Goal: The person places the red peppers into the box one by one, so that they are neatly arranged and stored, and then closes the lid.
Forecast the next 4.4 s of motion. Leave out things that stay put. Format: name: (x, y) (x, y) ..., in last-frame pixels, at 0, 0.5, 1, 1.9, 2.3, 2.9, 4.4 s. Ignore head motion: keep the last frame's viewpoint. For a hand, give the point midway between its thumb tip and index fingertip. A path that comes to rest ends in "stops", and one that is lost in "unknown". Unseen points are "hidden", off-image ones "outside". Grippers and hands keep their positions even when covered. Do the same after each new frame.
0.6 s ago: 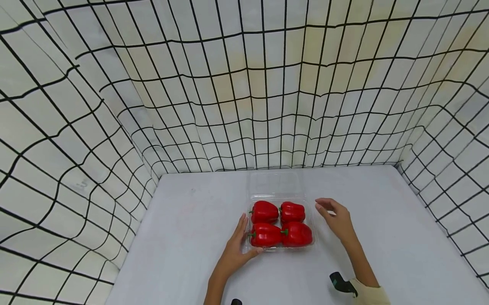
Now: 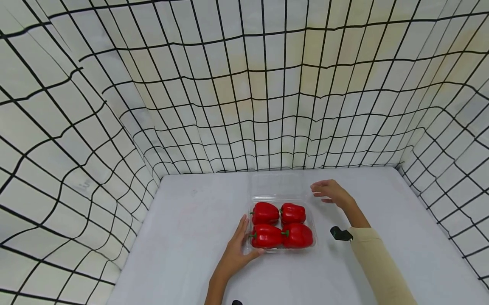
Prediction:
clear plastic hinged box lid: (277, 183) (276, 182) (276, 169) (280, 208) (281, 220) stops
right hand: (302, 187) (296, 188) (297, 185) (305, 199) (305, 206) (312, 232) (307, 246)

